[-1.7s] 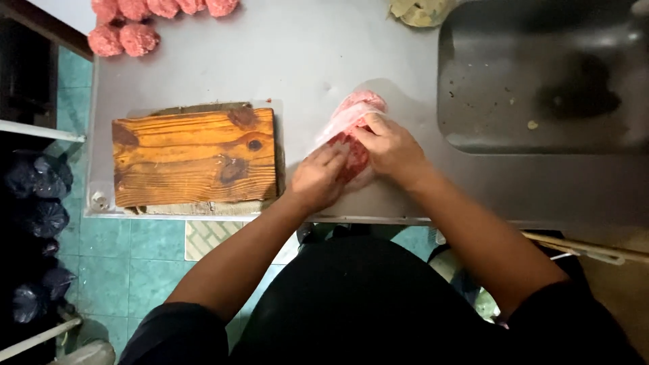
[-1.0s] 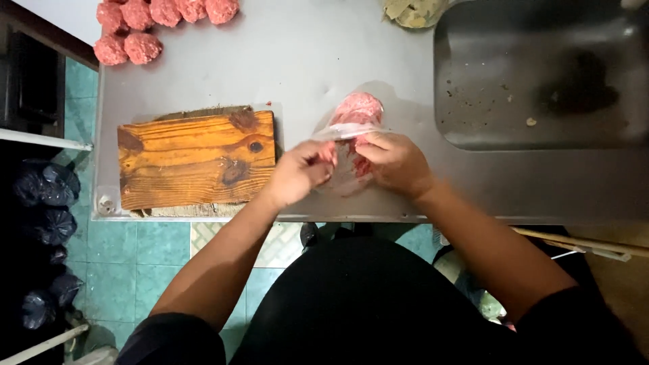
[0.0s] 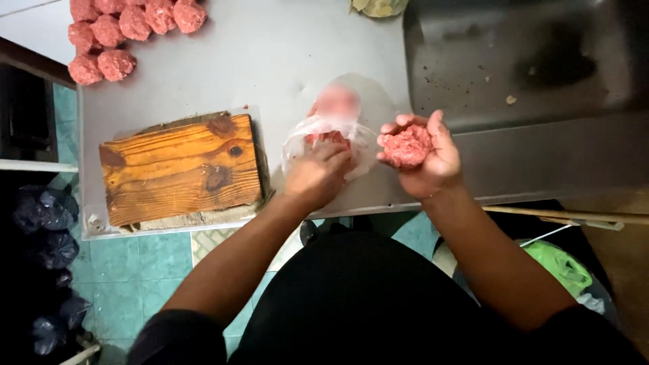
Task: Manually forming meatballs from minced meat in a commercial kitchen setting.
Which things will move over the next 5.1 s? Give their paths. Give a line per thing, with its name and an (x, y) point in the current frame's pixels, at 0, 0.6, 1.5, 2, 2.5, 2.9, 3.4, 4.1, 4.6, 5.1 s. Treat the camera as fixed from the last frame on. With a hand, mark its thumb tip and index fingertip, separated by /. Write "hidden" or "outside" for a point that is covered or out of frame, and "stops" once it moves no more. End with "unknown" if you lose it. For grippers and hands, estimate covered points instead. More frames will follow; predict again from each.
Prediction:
clear plastic bag of minced meat: (331, 127) (331, 134) (324, 129) (324, 129) (324, 129) (324, 129) (324, 129) (323, 127) (331, 115) (321, 114)
raw meatball: (407, 146) (396, 150) (366, 143) (347, 138) (253, 139) (190, 125) (139, 57) stops
left hand: (342, 170)/(346, 160) (322, 171)/(325, 162) (374, 180)/(368, 143) (275, 137)/(303, 97) (214, 126)/(234, 103) (182, 109)/(191, 107) (95, 25)/(95, 25) (342, 176)/(347, 159) (348, 143)/(347, 122) (354, 153)/(353, 140)
right hand: (440, 112)/(402, 122) (428, 116)/(389, 122) (384, 107)/(330, 126) (378, 91)/(323, 100) (272, 109)/(256, 118) (190, 119)/(193, 94) (373, 176)/(387, 167) (354, 105)/(358, 96) (354, 109)/(357, 79) (326, 132)/(320, 123)

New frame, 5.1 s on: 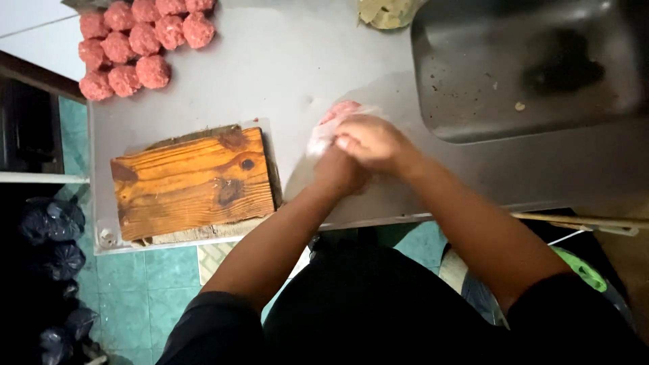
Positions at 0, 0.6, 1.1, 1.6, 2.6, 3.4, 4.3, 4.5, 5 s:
clear plastic bag of minced meat: (337, 127) (354, 128) (346, 145) stops
raw meatball: hidden (326, 138) (376, 138) (361, 140) (379, 145) (376, 148) (371, 150) (358, 141) (377, 142)
left hand: (367, 164)/(365, 150) (334, 152)/(331, 138) (370, 163)/(359, 123) (369, 149)/(377, 124) (345, 141)/(361, 111) (370, 174)/(370, 144) (379, 161)/(367, 121) (342, 132)/(362, 109) (344, 140)/(351, 96)
right hand: (341, 145)/(335, 135) (348, 157)/(342, 141) (410, 105)/(369, 109) (413, 117)/(356, 120) (432, 111)/(383, 121) (375, 151)/(365, 125) (404, 135)/(370, 135) (419, 116)/(359, 118) (430, 109)/(374, 92)

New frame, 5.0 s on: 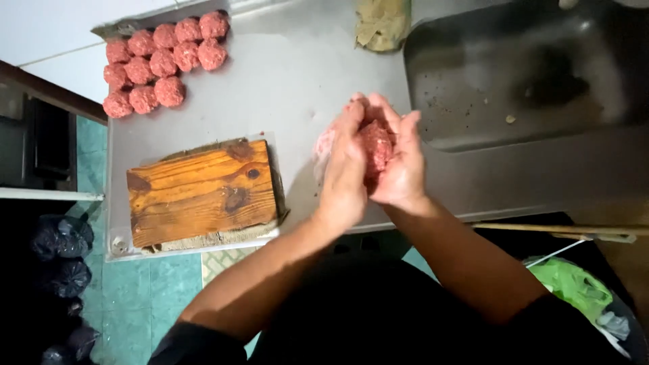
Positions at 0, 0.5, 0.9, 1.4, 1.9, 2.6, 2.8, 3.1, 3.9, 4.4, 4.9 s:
clear plastic bag of minced meat: (326, 147) (326, 147) (326, 147) (326, 147) (326, 147) (326, 147) (317, 154) (332, 149) (346, 143) (350, 139) (340, 137)
raw meatball: (374, 149) (378, 147) (372, 144) (361, 150) (349, 156) (192, 78) stops
left hand: (340, 140)/(347, 102) (365, 149)/(361, 108) (346, 152)/(354, 112) (328, 150)/(345, 121) (302, 149)/(308, 125) (161, 60)/(157, 57) (152, 90)/(162, 96) (299, 167)/(304, 157) (335, 172)/(333, 169) (347, 180)/(348, 167) (366, 165)/(371, 141)
right hand: (420, 115)/(369, 101) (420, 114)/(372, 118) (423, 119)/(380, 141) (416, 116)/(354, 116) (348, 119)/(322, 131) (388, 153)/(389, 148) (375, 149)/(403, 118) (364, 114)/(372, 112) (369, 136)/(371, 124) (384, 122)/(382, 118) (375, 135)/(378, 132)

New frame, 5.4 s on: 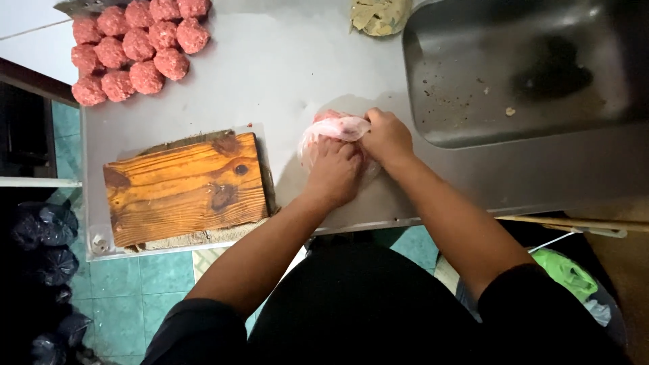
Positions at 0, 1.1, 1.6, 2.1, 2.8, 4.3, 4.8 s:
clear plastic bag of minced meat: (335, 136) (298, 163) (298, 163) (298, 163) (298, 163) (298, 163) (330, 155)
raw meatball: hidden (374, 143) (339, 133) (348, 139) (362, 147) (323, 158) (218, 73)
left hand: (357, 171)/(357, 156) (375, 164)/(364, 134) (368, 152)/(360, 123) (379, 178)/(377, 154) (339, 164)/(343, 125) (268, 151)/(287, 130) (214, 80)/(196, 68)
right hand: (359, 130)/(367, 121) (403, 118)/(370, 113) (394, 116)/(342, 132) (392, 112)/(322, 130) (402, 117)/(347, 124) (346, 119)/(309, 127) (362, 148)/(361, 137)

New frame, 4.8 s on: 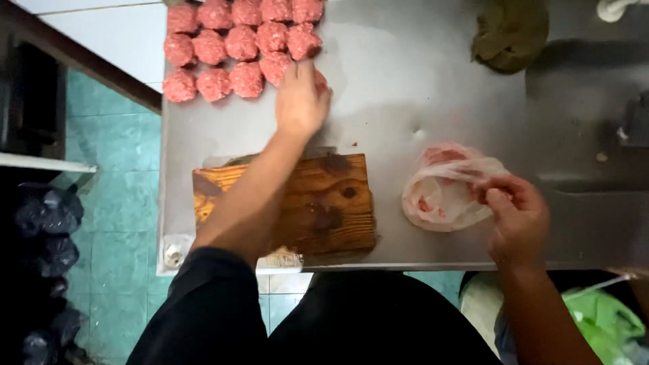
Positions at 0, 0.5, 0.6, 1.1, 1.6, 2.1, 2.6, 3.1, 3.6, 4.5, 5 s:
clear plastic bag of minced meat: (451, 189) (441, 171) (450, 167) (466, 166) (464, 164) (452, 174) (443, 174) (445, 200) (433, 188) stops
raw meatball: (315, 83) (300, 69) stops
raw meatball: hidden hidden hidden hidden hidden hidden hidden (422, 169) (545, 207) hidden hidden
left hand: (324, 92)/(311, 78) (445, 206)/(450, 194) (455, 210)/(459, 200) (461, 180)/(475, 159) (466, 184)/(467, 162) (447, 199)/(444, 190) (444, 208)/(438, 200) (419, 172)/(418, 156) (560, 232)/(565, 197) (551, 214)/(551, 184) (581, 242)/(590, 217)
right hand: (492, 186)/(491, 174) (470, 144)/(472, 138) (477, 136)/(476, 128) (500, 148)/(515, 121) (473, 179)/(473, 162) (470, 179)/(467, 167) (465, 180)/(465, 172) (470, 181)/(465, 173) (506, 168)/(487, 167) (557, 174)/(507, 169) (548, 165)/(525, 175)

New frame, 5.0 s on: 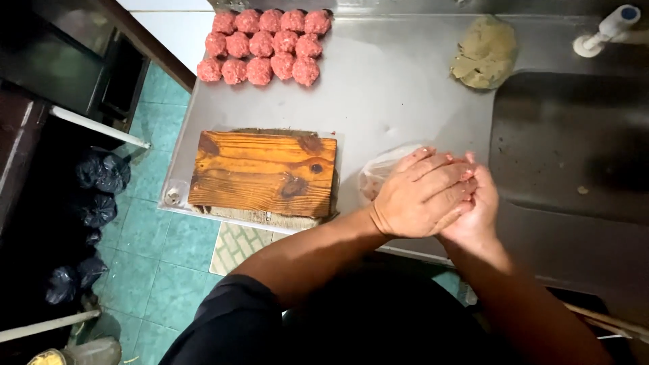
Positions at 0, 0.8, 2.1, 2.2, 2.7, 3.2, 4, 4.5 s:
clear plastic bag of minced meat: (379, 172) (379, 172) (379, 172) (379, 172) (379, 172) (379, 172) (411, 159) (407, 154)
raw meatball: hidden (435, 176) (313, 132) (305, 129) (215, 92) (210, 86) stops
left hand: (465, 207)/(471, 184) (385, 144)/(405, 126) (275, 116)/(287, 102) (269, 126)/(276, 99) (219, 91)/(207, 80) (241, 98)/(238, 90) (402, 189)/(392, 152) (406, 190)/(392, 148)
right hand: (476, 159)/(451, 163) (467, 148)/(445, 150) (319, 113)/(306, 104) (312, 112)/(299, 106) (329, 129)/(325, 124) (445, 190)/(458, 189) (442, 156)/(441, 151) (415, 155)/(410, 151)

